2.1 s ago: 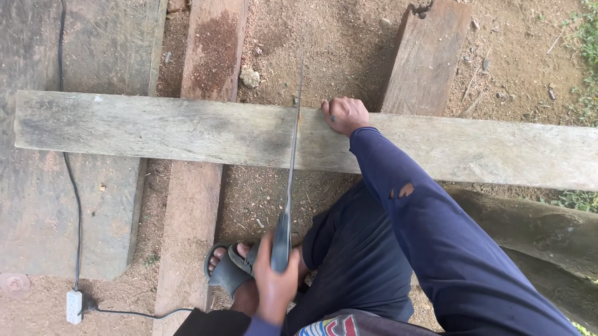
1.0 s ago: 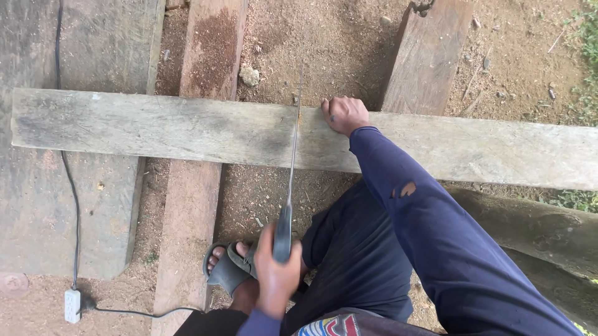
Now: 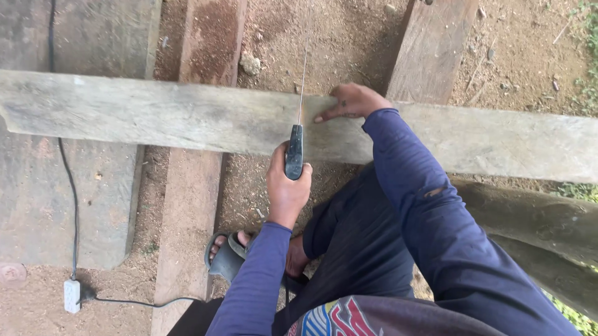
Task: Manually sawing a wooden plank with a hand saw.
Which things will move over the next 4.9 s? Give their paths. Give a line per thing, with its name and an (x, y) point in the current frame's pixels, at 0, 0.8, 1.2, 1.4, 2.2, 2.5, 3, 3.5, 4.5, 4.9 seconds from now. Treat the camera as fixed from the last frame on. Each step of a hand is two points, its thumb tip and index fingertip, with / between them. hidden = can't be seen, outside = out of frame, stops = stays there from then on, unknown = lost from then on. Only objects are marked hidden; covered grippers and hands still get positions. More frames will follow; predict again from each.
hand saw with dark handle: (300, 117) (297, 116) (262, 125) (256, 133) (275, 147) (289, 161) (292, 178) (299, 189) (293, 175) (303, 112)
left hand: (305, 163)/(292, 142) (303, 168)/(288, 145) (277, 202)/(253, 179) (272, 211)/(244, 190) (283, 222)/(257, 199) (293, 230)/(273, 206) (299, 234)/(280, 208) (306, 262)/(283, 231) (299, 249)/(280, 218) (312, 168)/(297, 143)
right hand: (318, 124)/(336, 105) (322, 128)/(328, 109) (318, 129)/(327, 102) (318, 129)/(325, 102) (330, 82)/(343, 88) (334, 90)/(348, 97) (329, 84)/(357, 108) (337, 87)/(362, 107) (332, 84)/(358, 105) (332, 82)/(359, 104)

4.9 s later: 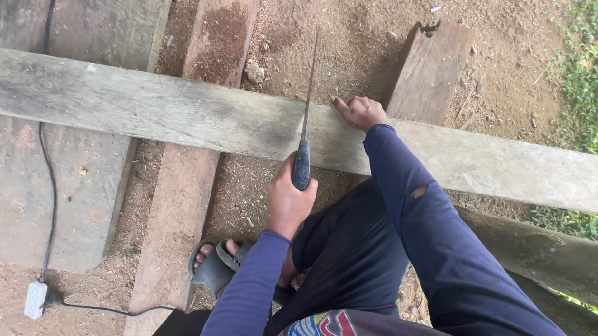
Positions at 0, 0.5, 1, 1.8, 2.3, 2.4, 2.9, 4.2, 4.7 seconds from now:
hand saw with dark handle: (306, 123) (298, 164) (298, 145) (301, 117) (295, 158) (299, 136) (291, 182) (300, 131) (298, 140)
left hand: (311, 179)/(297, 153) (297, 227)/(285, 202) (303, 192)/(291, 170) (303, 159)/(296, 146) (298, 204)/(288, 184) (305, 169)/(296, 156) (291, 236)/(278, 209) (304, 175)/(293, 159) (301, 182)/(292, 164)

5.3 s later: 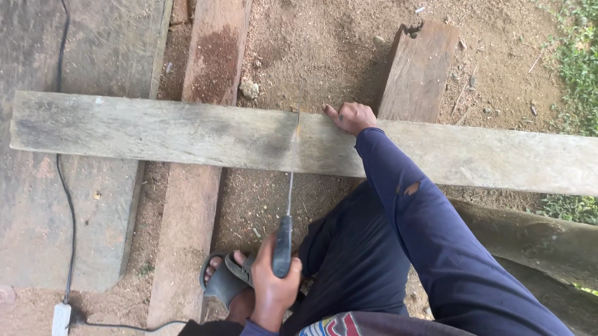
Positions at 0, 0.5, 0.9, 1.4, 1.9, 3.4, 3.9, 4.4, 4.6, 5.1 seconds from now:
hand saw with dark handle: (290, 196) (296, 128) (292, 193) (298, 123) (297, 148) (292, 204) (295, 192) (294, 200) (291, 201) (291, 205)
left hand: (295, 257)/(279, 229) (301, 166)/(291, 153) (297, 259)/(281, 232) (304, 158)/(287, 146) (312, 179)/(300, 186) (301, 265)/(293, 264) (305, 265)/(295, 265) (302, 280)/(294, 271) (300, 280)/(292, 278) (297, 281)/(289, 277)
right hand: (324, 110)/(346, 127) (323, 111)/(347, 129) (323, 110)/(347, 130) (325, 112)/(347, 130) (325, 111)/(347, 127) (304, 122)/(312, 112) (304, 125)/(316, 118) stops

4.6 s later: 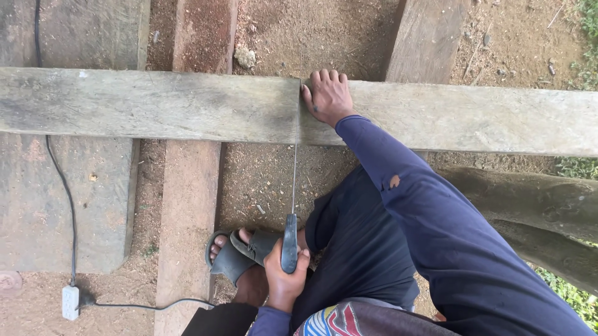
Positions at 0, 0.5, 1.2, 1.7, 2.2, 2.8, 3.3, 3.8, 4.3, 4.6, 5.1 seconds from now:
hand saw with dark handle: (294, 173) (294, 177) (294, 169) (292, 162) (293, 154) (294, 160) (296, 168) (295, 167) (297, 162) (293, 178) (294, 173)
left hand: (306, 252)/(298, 250) (303, 253)/(295, 249) (302, 247)/(295, 245) (301, 234)/(294, 232) (304, 228)/(296, 228) (303, 241)/(297, 240) (306, 240)/(297, 240) (305, 240)/(297, 240) (308, 240)/(299, 241) (306, 259)/(297, 258) (304, 254)/(295, 254)
right hand: (303, 89)/(316, 82) (304, 90)/(315, 83) (302, 90)/(314, 84) (302, 91)/(314, 86) (302, 90)/(313, 84) (301, 89)/(313, 83) (326, 153)/(328, 93) (339, 154)/(329, 100) stops

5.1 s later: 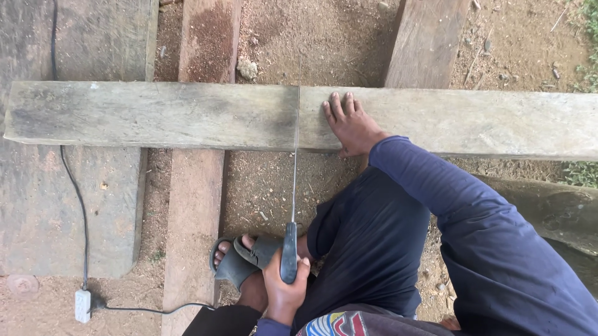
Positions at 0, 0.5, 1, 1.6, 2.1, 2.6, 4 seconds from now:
hand saw with dark handle: (294, 177) (294, 170) (294, 180) (297, 155) (295, 170) (297, 144) (296, 146)
left hand: (305, 258)/(297, 258) (305, 251)/(297, 251) (305, 264)/(298, 262) (306, 230)/(298, 232) (307, 243)/(299, 244) (306, 222)/(298, 224) (304, 219)/(294, 220)

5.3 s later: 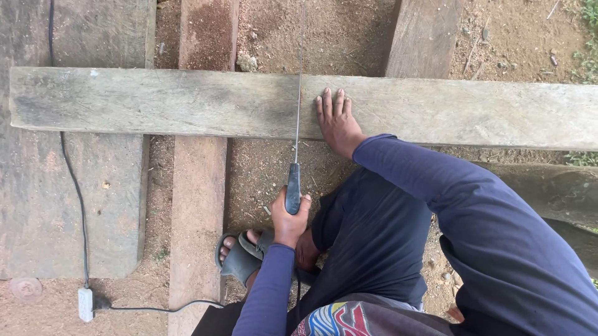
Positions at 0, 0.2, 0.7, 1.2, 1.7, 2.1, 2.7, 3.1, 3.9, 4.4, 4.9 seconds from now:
hand saw with dark handle: (298, 126) (295, 126) (295, 119) (295, 110) (296, 102) (296, 109) (294, 133) (289, 140) (292, 135) (291, 145) (292, 110)
left hand: (308, 195)/(299, 196) (306, 201)/(298, 201) (306, 194)/(299, 192) (303, 183)/(296, 184) (304, 168)/(296, 170) (304, 180)/(297, 182) (305, 214)/(297, 215) (295, 214)/(288, 214) (302, 208)/(296, 209) (300, 223)/(293, 224) (298, 185)/(293, 187)
right hand: (329, 128)/(319, 97) (328, 134)/(318, 97) (331, 145)/(317, 97) (330, 147)/(317, 99) stops

